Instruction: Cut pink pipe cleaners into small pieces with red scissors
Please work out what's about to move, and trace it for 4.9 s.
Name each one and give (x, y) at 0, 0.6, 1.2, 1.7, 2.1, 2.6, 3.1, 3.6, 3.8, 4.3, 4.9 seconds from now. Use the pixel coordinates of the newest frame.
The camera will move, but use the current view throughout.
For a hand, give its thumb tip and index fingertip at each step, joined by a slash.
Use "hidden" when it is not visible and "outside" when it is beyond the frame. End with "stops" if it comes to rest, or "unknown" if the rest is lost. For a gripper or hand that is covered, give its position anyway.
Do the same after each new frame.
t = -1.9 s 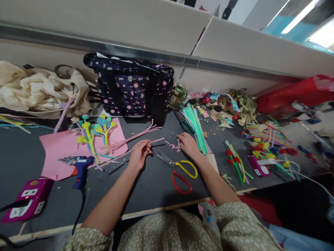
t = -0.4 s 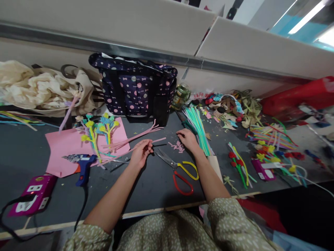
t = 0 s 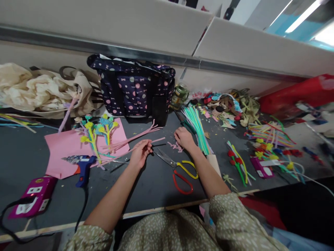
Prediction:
scissors with red and yellow handles: (177, 167) (177, 167) (177, 167) (177, 167) (177, 167) (177, 167) (177, 167) (177, 167) (176, 167) (177, 168) (182, 162)
right hand: (176, 135)/(175, 138) (180, 135)/(180, 135) (176, 140)/(176, 141) (194, 126)/(193, 126) (177, 139)/(176, 141) (176, 139)/(175, 141) (204, 122)/(203, 124) (180, 153)/(181, 151) (180, 174)/(176, 163) (181, 174)/(179, 161) (182, 175)/(179, 163)

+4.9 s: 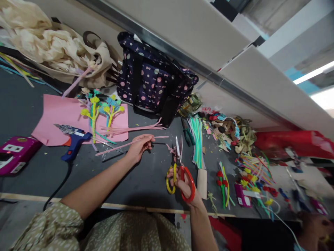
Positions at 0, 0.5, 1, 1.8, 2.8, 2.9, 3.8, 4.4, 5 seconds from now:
scissors with red and yellow handles: (178, 167) (173, 170) stops
pink pipe cleaner: (133, 143) (134, 144) (140, 144) (142, 144) (143, 139) (143, 138) (141, 143) (144, 143) (145, 143)
left hand: (152, 137)/(153, 136) (157, 140)/(157, 141) (160, 143)/(160, 145) (159, 141)/(158, 147) (156, 137)/(157, 143) (155, 136)/(156, 141) (160, 142)/(161, 145) stops
right hand: (175, 179)/(174, 167) (169, 174)/(170, 163) (170, 170)/(170, 161) (172, 169)/(170, 166) (169, 172)/(167, 172) (169, 173)/(168, 170) (169, 175)/(166, 175) (170, 174)/(168, 177) (171, 172)/(168, 176)

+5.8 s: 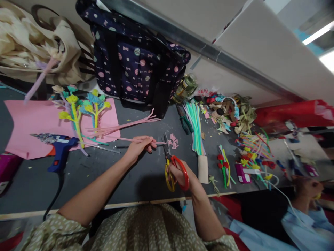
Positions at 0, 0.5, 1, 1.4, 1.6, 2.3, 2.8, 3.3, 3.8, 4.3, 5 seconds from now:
pink pipe cleaner: (138, 142) (139, 139) (137, 137) (139, 139) (139, 138) (140, 139) (144, 141) (144, 140) (144, 138) (145, 139) (142, 137)
left hand: (154, 138)/(156, 142) (151, 135)/(153, 140) (149, 134)/(151, 135) (152, 137)/(153, 138) (152, 137)/(153, 138) (153, 138)/(154, 140) (157, 141)/(157, 142) (157, 140)/(157, 142) (153, 136)/(153, 140) (150, 134)/(150, 139) (145, 133)/(146, 137)
right hand: (169, 165)/(168, 169) (168, 165)/(167, 164) (169, 173)/(166, 166) (173, 174)/(170, 169) (171, 173)/(170, 172) (171, 174)/(168, 170) (171, 173)/(171, 172) (171, 172)/(171, 173) (171, 171)/(170, 169) (170, 172)/(165, 163) (168, 169)/(164, 162)

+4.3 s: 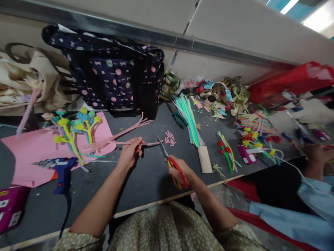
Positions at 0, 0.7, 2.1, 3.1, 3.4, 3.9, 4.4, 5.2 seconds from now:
left hand: (142, 138)/(145, 143) (137, 138)/(140, 142) (138, 139)/(142, 142) (142, 140)/(146, 144) (142, 140)/(146, 143) (143, 140)/(146, 143) (137, 136)/(140, 142) (136, 137)/(140, 141)
right hand: (170, 170)/(164, 162) (169, 168)/(164, 162) (168, 172)/(165, 170) (168, 171)/(166, 173) (168, 169)/(167, 174) (169, 168)/(169, 172) (166, 167)/(164, 163) (170, 174)/(166, 160)

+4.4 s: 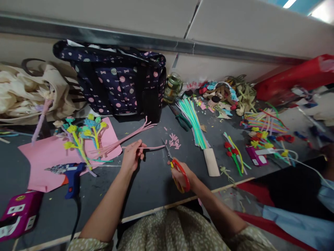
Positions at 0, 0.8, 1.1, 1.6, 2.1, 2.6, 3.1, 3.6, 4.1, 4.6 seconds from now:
right hand: (172, 171)/(169, 168) (176, 178)/(172, 164) (175, 179)/(171, 166) (174, 176)/(170, 165) (173, 175)/(170, 164) (172, 171)/(170, 165) (171, 168)/(169, 165) (171, 167)/(170, 167) (169, 167)/(167, 165) (175, 177)/(172, 163)

